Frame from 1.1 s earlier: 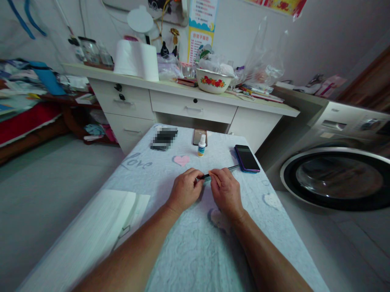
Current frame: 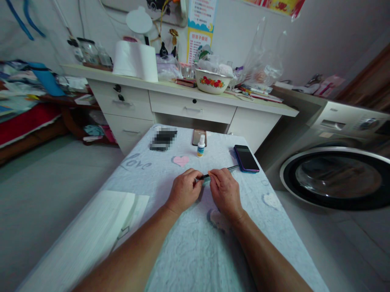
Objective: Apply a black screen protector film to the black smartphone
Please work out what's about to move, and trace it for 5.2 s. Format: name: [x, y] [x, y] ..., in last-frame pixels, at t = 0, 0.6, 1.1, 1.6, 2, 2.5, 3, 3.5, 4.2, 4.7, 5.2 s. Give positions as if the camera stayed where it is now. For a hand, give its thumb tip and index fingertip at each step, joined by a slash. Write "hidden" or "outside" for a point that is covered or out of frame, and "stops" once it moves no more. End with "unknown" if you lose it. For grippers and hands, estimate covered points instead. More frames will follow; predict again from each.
right hand: [213, 176]/[208, 173] [213, 176]/[208, 173] [213, 176]/[209, 173] [212, 175]/[208, 174] [208, 177]/[204, 174] [206, 179]/[201, 177] [208, 178]/[203, 176] [210, 177]/[206, 175] [211, 176]/[207, 174] [209, 178]/[204, 175] [209, 178]/[204, 176]

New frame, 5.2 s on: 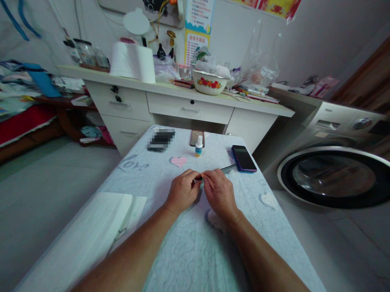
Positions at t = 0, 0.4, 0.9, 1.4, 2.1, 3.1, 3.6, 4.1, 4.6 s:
right hand: [206, 178]/[201, 176] [211, 175]/[207, 173] [214, 173]/[211, 172] [209, 176]/[205, 173] [204, 179]/[199, 177] [212, 175]/[208, 172] stops

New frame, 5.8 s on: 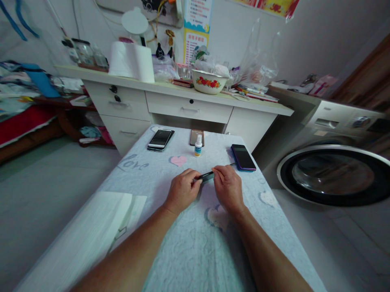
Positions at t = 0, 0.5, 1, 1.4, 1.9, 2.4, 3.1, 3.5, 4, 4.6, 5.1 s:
black smartphone: [212, 174] [213, 172] [213, 172] [213, 174] [212, 173] [211, 173] [210, 173] [209, 173] [210, 172] [208, 177] [205, 179]
left hand: [199, 180]/[202, 180] [199, 180]/[202, 180] [197, 180]/[201, 180] [199, 180]/[202, 180] [199, 179]/[201, 179] [197, 179]/[200, 179] [195, 177]/[197, 178] [194, 177]/[196, 178] [193, 174]/[196, 174] [187, 185]/[193, 180] [180, 188]/[192, 179]
right hand: [216, 172]/[212, 170] [211, 174]/[206, 172] [205, 177]/[200, 175] [220, 169]/[216, 167] [232, 163]/[228, 162] [233, 161]/[230, 160] [231, 165]/[228, 163] [230, 168]/[225, 169] [231, 167]/[228, 166] [228, 165]/[226, 169] [225, 173]/[223, 177]

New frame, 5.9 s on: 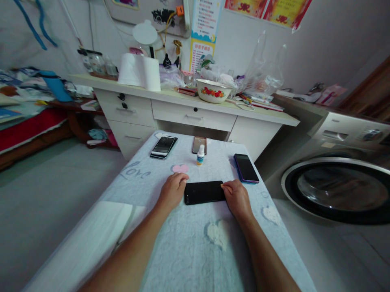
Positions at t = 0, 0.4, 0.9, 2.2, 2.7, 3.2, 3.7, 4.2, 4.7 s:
left hand: [185, 180]/[189, 181] [188, 184]/[191, 184] [189, 182]/[191, 184] [190, 181]/[190, 182] [190, 180]/[190, 182] [191, 180]/[190, 183] [191, 199]/[193, 183] [188, 203]/[194, 183] [189, 176]/[189, 179]
right hand: [225, 186]/[222, 186] [220, 187]/[216, 189] [223, 186]/[220, 186] [222, 180]/[219, 182] [213, 182]/[210, 184] [223, 180]/[220, 181] stops

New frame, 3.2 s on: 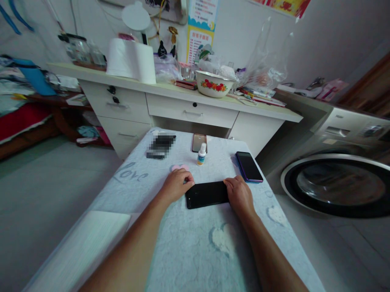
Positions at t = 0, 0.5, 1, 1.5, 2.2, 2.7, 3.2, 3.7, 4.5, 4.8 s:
left hand: [192, 183]/[192, 185] [194, 204]/[195, 186] [191, 208]/[197, 185] [191, 178]/[191, 181] [190, 181]/[191, 184] [186, 182]/[188, 185] stops
right hand: [227, 181]/[223, 182] [228, 181]/[224, 181] [228, 182]/[224, 182] [227, 183]/[222, 183] [224, 183]/[219, 183] [227, 183]/[223, 184] [226, 184]/[223, 185] [222, 184]/[217, 185] [229, 185]/[225, 186] [230, 192]/[228, 193]

